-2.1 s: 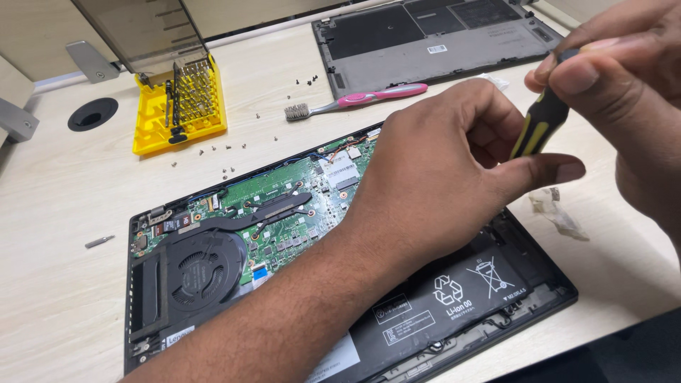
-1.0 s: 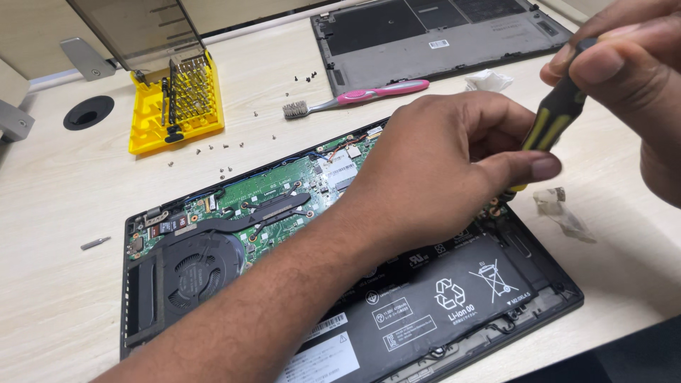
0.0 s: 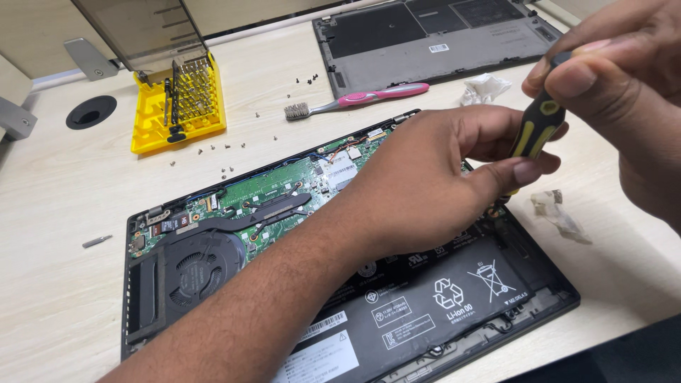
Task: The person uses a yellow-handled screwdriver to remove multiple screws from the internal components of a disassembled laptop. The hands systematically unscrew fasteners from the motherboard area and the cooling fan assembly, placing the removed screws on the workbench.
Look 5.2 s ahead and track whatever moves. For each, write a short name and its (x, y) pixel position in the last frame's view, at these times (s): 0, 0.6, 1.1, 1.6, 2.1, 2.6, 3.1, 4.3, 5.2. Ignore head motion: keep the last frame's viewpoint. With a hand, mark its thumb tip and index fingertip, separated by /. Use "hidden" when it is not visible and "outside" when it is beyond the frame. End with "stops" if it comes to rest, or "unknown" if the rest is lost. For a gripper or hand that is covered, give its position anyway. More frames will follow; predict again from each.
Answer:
yellow and black screwdriver: (533, 138) (533, 139) (531, 144) (536, 138) (514, 90) (405, 72) (321, 89) (346, 68) (342, 60)
left hand: (565, 173)/(550, 139) (550, 179)/(532, 159) (534, 171)/(539, 161) (533, 163)/(540, 157) (391, 150)/(388, 144) (331, 194)/(326, 184) (333, 205)/(328, 202) (264, 126)/(260, 116) (225, 99)/(237, 96)
right hand: (579, 85)/(571, 80) (568, 79)/(580, 77) (567, 87)/(582, 79) (560, 97)/(575, 63) (521, 49)/outside (418, 28)/outside (327, 66)/(362, 37) (372, 32)/(397, 20) (381, 20)/(384, 31)

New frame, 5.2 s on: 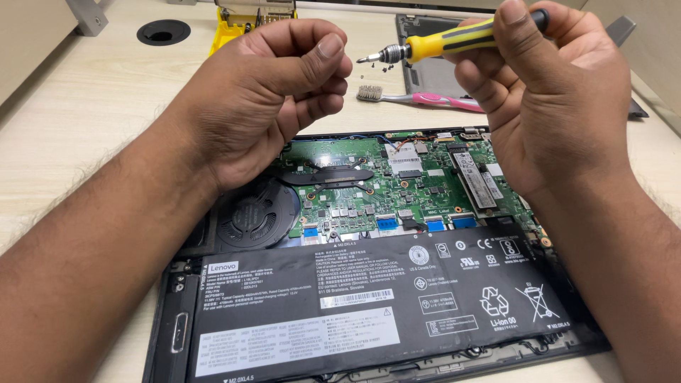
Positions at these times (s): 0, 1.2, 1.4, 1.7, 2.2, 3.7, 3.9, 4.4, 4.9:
yellow and black screwdriver: (452, 40) (454, 34) (457, 33) (457, 29) (464, 32) (595, 110) (618, 134) (626, 151) (612, 152)
tiny metal screw: hidden (355, 43) (354, 42) (349, 34) (361, 35) (499, 164) (525, 190) (544, 222) (533, 230)
left hand: (331, 43)/(338, 46) (342, 44)/(354, 52) (342, 44)/(353, 51) (339, 39)/(352, 42) (355, 47)/(361, 39) (414, 86)/(406, 84) (438, 108)/(429, 108) (547, 178)/(520, 178) (462, 158)/(453, 156)
right hand: (515, 7)/(508, 21) (521, 8)/(540, 20) (526, 2)/(552, 14) (531, 1)/(556, 13) outside/(557, 17) (651, 88)/(668, 73) (678, 106)/outside (672, 121)/outside (663, 127)/outside

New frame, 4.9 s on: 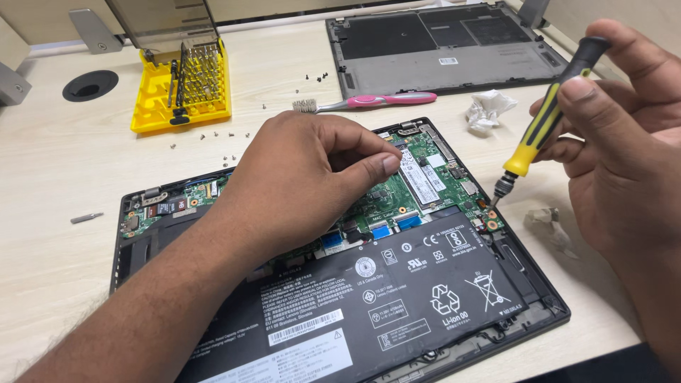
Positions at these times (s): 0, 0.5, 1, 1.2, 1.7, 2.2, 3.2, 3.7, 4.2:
yellow and black screwdriver: (543, 124) (556, 152) (552, 159) (548, 163) (541, 165) (538, 182) (571, 190) (578, 175) (570, 174)
tiny metal screw: (488, 212) (504, 250) hidden hidden hidden hidden hidden hidden hidden
left hand: (393, 162)/(390, 159) (443, 284)/(442, 257) (440, 295)/(441, 266) (439, 294)/(440, 265) (502, 243)/(481, 219) (518, 235)/(501, 222) (572, 218)/(537, 214) (590, 217)/(550, 203) (591, 226)/(540, 215)
right hand: (579, 94)/(596, 47) (588, 117)/(601, 68) (580, 129)/(597, 68) (576, 130)/(593, 72) (563, 143)/(587, 84) (536, 177)/(576, 102) (625, 170)/(601, 130) (623, 148)/(616, 114) (615, 139)/(626, 113)

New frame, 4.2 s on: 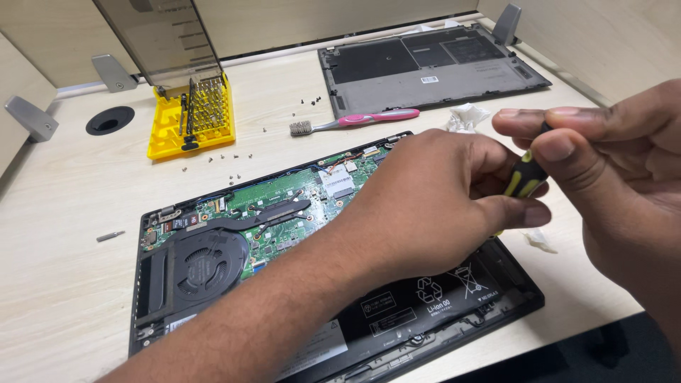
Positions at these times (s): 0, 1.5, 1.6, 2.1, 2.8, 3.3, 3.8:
left hand: (547, 227)/(506, 220) (533, 209)/(522, 215) (551, 215)/(527, 203) (558, 212)/(520, 203) (564, 208)/(518, 197) (566, 214)/(513, 195) (549, 219)/(508, 190)
right hand: (554, 148)/(563, 126) (567, 157)/(562, 134) (567, 158)/(563, 136) (567, 153)/(565, 133) (562, 152)/(566, 128) (547, 158)/(548, 130) (539, 161)/(555, 132)

